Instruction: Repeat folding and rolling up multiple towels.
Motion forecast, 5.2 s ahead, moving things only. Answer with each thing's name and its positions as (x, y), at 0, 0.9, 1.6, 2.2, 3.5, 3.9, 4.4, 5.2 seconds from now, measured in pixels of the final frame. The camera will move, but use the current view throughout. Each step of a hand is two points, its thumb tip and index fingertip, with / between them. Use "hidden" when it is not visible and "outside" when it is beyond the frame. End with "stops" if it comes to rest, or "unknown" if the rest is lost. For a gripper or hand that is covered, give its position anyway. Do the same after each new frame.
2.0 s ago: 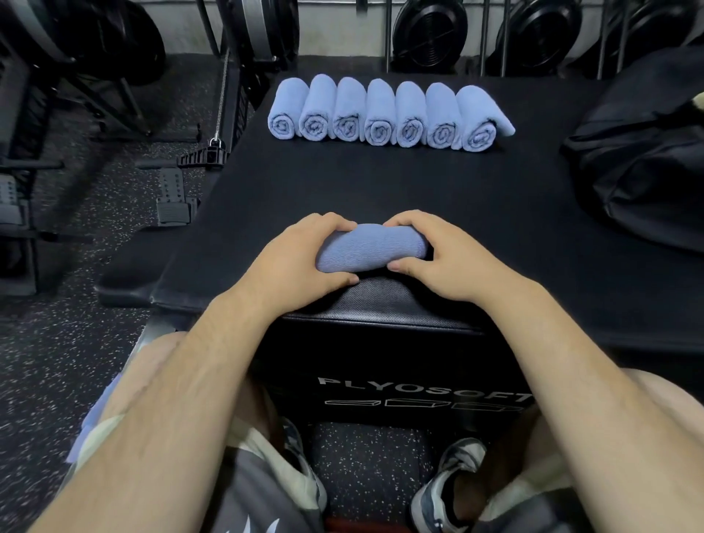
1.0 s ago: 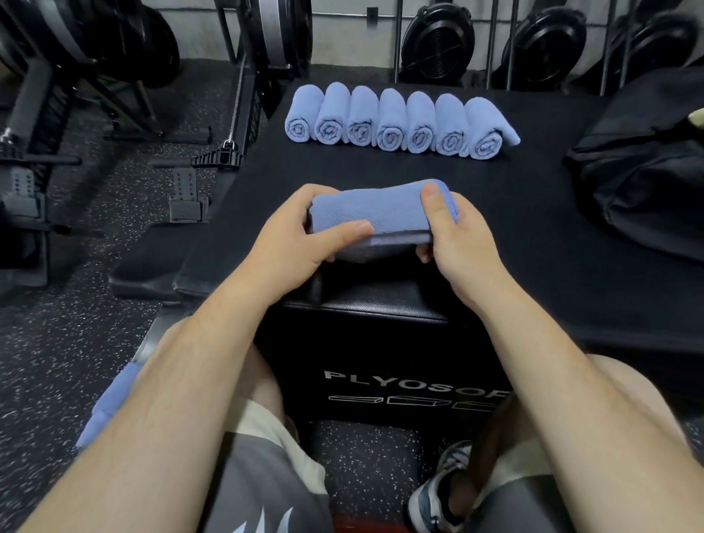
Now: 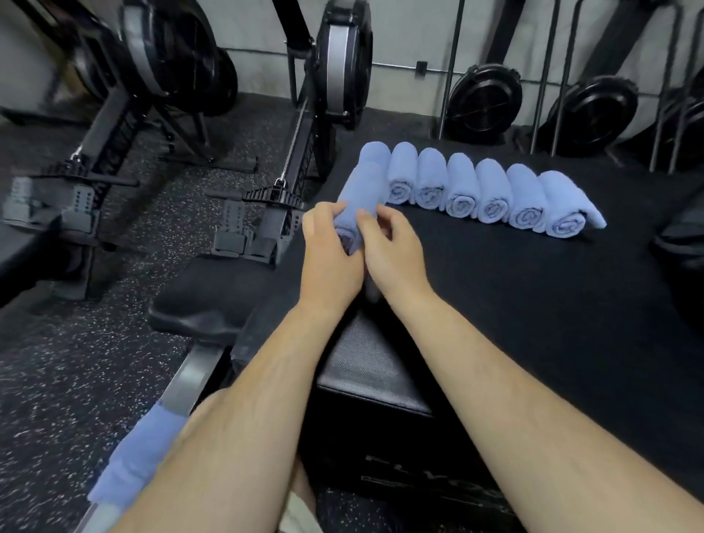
rolled blue towel: (360, 200) (366, 214) (375, 221) (373, 207) (363, 206) stops
left hand: (369, 236)/(344, 212) (354, 250)/(350, 223) (350, 256)/(350, 234) (361, 238)/(359, 212) (271, 237)/(280, 241) (72, 442)/(98, 437) (116, 495)/(129, 502) (122, 489)/(128, 487)
right hand: (359, 215)/(366, 209) (363, 228)/(380, 223) (392, 262)/(400, 249) (384, 234)/(386, 210) (291, 246)/(289, 269) (92, 447)/(83, 467) (133, 472)/(136, 475) (152, 470)/(149, 470)

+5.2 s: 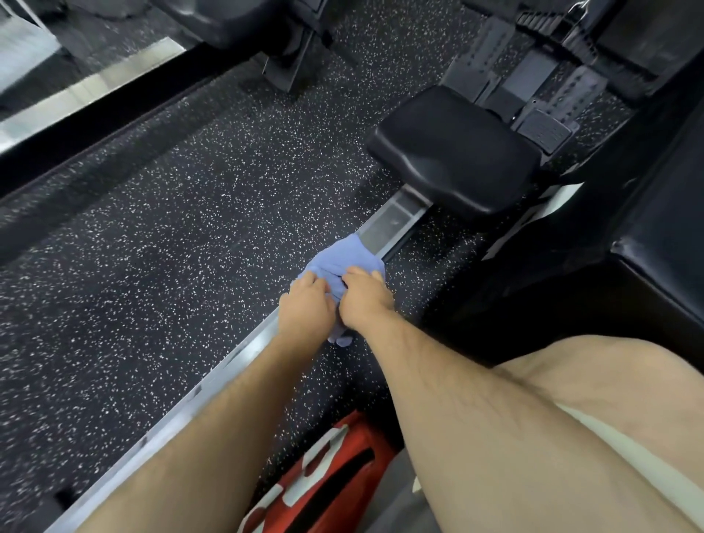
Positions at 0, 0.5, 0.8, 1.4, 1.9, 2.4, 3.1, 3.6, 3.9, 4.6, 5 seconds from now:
blue Yoga Fitness towel: (342, 270) (329, 289) (349, 309) outside outside outside outside hidden hidden hidden hidden
left hand: (323, 293)/(323, 292) (309, 296)/(307, 303) (334, 231)/(358, 243) outside unknown
right hand: (348, 291)/(342, 288) (346, 275)/(350, 277) (361, 234)/(355, 240) unknown

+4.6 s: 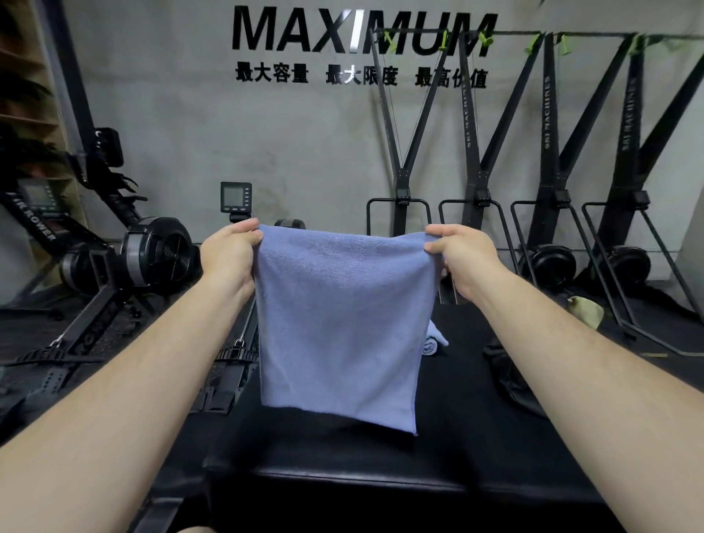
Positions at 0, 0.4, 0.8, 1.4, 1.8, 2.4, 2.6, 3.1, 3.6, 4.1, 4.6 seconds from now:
blue Yoga Fitness towel: (343, 322) (350, 326) (360, 315) (376, 321) (376, 312) (379, 383) (379, 388) (378, 393) (375, 414) (379, 427) (382, 433)
left hand: (261, 238)/(258, 222) (269, 239)/(261, 215) (273, 225)/(259, 206) (284, 205)/(288, 206) (299, 238)/(300, 245) (320, 368)/(321, 373) (321, 385)/(321, 391) (327, 383)/(325, 396) (355, 407)/(353, 391) (360, 409)/(359, 407) (371, 409)/(369, 393)
right hand: (427, 250)/(424, 229) (435, 243)/(435, 224) (454, 227)/(456, 206) (468, 201)/(463, 201) (457, 237)/(453, 239) (441, 403)/(438, 406) (441, 412)/(442, 420) (441, 394)/(440, 410) (396, 414)/(394, 399) (405, 415)/(415, 427) (413, 415)/(401, 411)

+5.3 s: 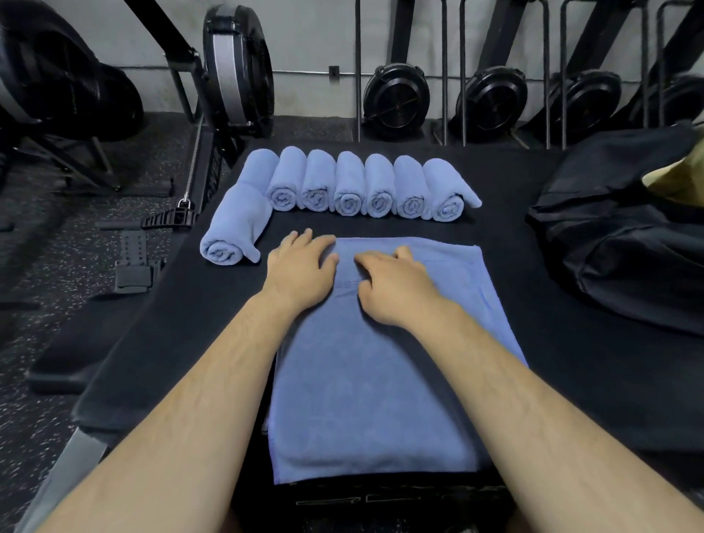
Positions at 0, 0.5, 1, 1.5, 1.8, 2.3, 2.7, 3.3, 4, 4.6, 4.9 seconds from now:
left hand: (333, 254)/(331, 237) (317, 237)/(323, 237) (337, 233)/(338, 227) (346, 225)/(348, 219) (335, 235)/(342, 222) (295, 221)/(296, 211) (294, 234)/(301, 221) (372, 228)/(370, 225) (368, 219)/(369, 220) stops
right hand: (369, 278)/(360, 260) (335, 254)/(345, 262) (340, 245)/(350, 250) (360, 226)/(364, 231) (350, 249)/(354, 221) (399, 267)/(413, 264) (406, 257)/(434, 268) (385, 215)/(372, 217) (435, 215)/(436, 178) (386, 215)/(388, 207) (371, 222)/(376, 213)

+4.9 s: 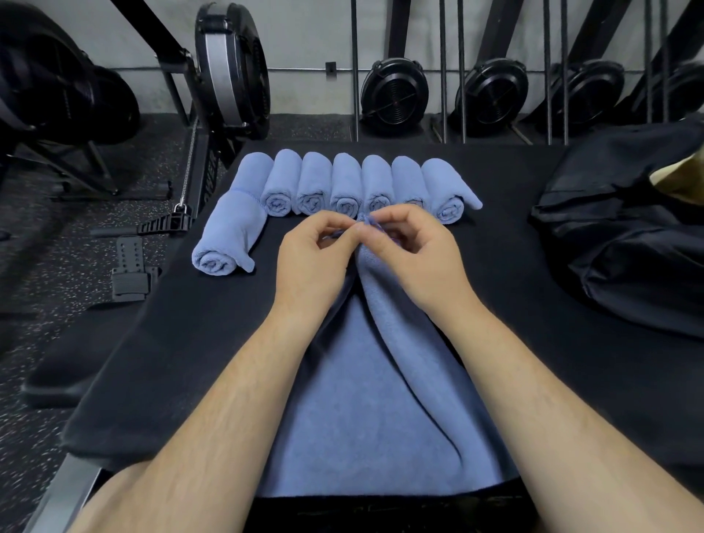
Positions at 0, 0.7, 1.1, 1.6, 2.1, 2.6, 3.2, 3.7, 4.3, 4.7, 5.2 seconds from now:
blue Yoga Fitness towel: (377, 371) (368, 348) (360, 326) (377, 222) (377, 255) (387, 109) (379, 335) (380, 352) (379, 338) stops
left hand: (359, 228)/(360, 230) (229, 211)/(245, 204) (118, 115)/(139, 129) unknown
right hand: (366, 233)/(371, 223) (499, 210)/(487, 204) (590, 159)/(568, 161) unknown

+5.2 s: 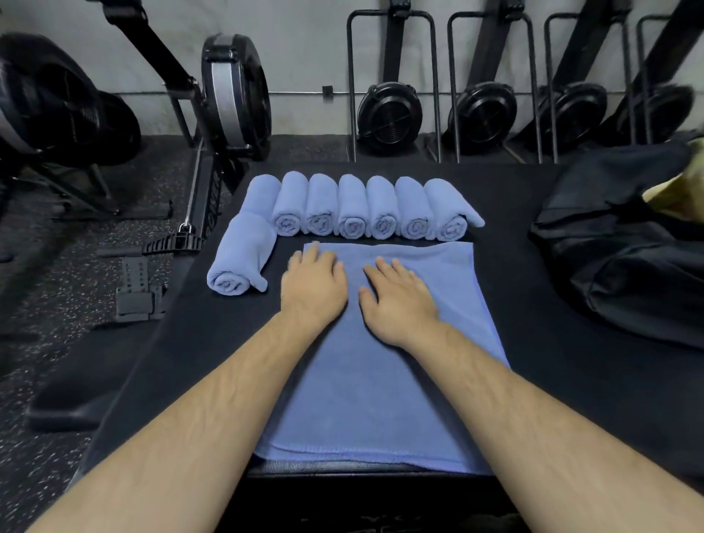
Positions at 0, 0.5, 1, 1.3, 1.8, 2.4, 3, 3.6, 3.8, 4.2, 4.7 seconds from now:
blue Yoga Fitness towel: (380, 352) (378, 350) (379, 347) (393, 345) (393, 345) (393, 345) (393, 345) (393, 345) (393, 351) (398, 348) (402, 347)
left hand: (335, 263)/(328, 267) (323, 241)/(318, 237) (305, 242)/(319, 233) (360, 258)/(357, 247) (396, 268)/(393, 250) (376, 335)/(368, 302) (334, 427)/(319, 374) (258, 480)/(272, 448) (251, 480)/(273, 471) (257, 416)/(279, 385) (296, 323)/(294, 309)
right hand: (365, 287)/(369, 264) (364, 288)/(369, 263) (363, 290)/(369, 264) (370, 281)/(372, 258) (413, 268)/(419, 248) (421, 344)/(432, 310) (378, 434)/(393, 380) (289, 490)/(285, 459) (296, 476)/(299, 478) (291, 465)/(301, 470) (290, 465)/(312, 482)

